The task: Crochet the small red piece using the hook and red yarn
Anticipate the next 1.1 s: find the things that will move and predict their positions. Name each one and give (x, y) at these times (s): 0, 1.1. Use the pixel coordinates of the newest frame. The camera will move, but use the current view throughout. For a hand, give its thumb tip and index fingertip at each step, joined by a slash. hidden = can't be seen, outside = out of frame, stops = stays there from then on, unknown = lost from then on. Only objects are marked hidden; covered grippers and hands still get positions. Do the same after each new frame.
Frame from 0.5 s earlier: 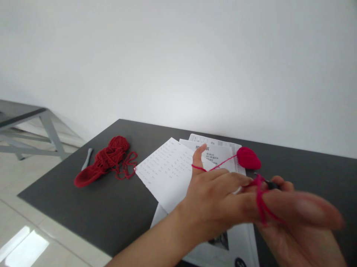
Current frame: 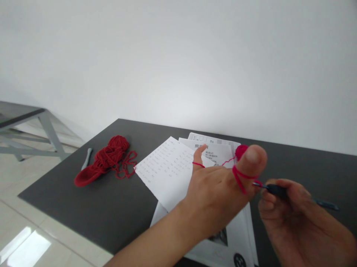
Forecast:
dark-handled crochet hook: (293, 195) (315, 203)
left hand: (260, 184)/(265, 155) (251, 167)/(222, 191)
right hand: (296, 195)/(288, 189) (287, 192)/(289, 183)

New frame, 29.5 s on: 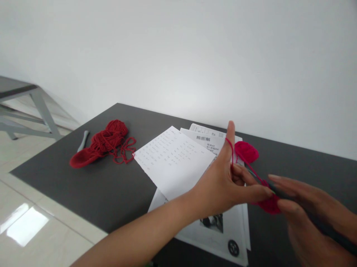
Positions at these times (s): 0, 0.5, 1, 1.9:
dark-handled crochet hook: (304, 213) (293, 201) (303, 202) (301, 208)
small red crochet piece: (271, 202) (257, 191) (267, 187) (263, 184)
left hand: (284, 203)/(234, 133) (272, 188)/(237, 131) (227, 133)/(253, 166) (275, 199)/(237, 136)
right hand: (272, 198)/(269, 185) (266, 187)/(265, 174) (274, 187)/(271, 179) (272, 186)/(266, 173)

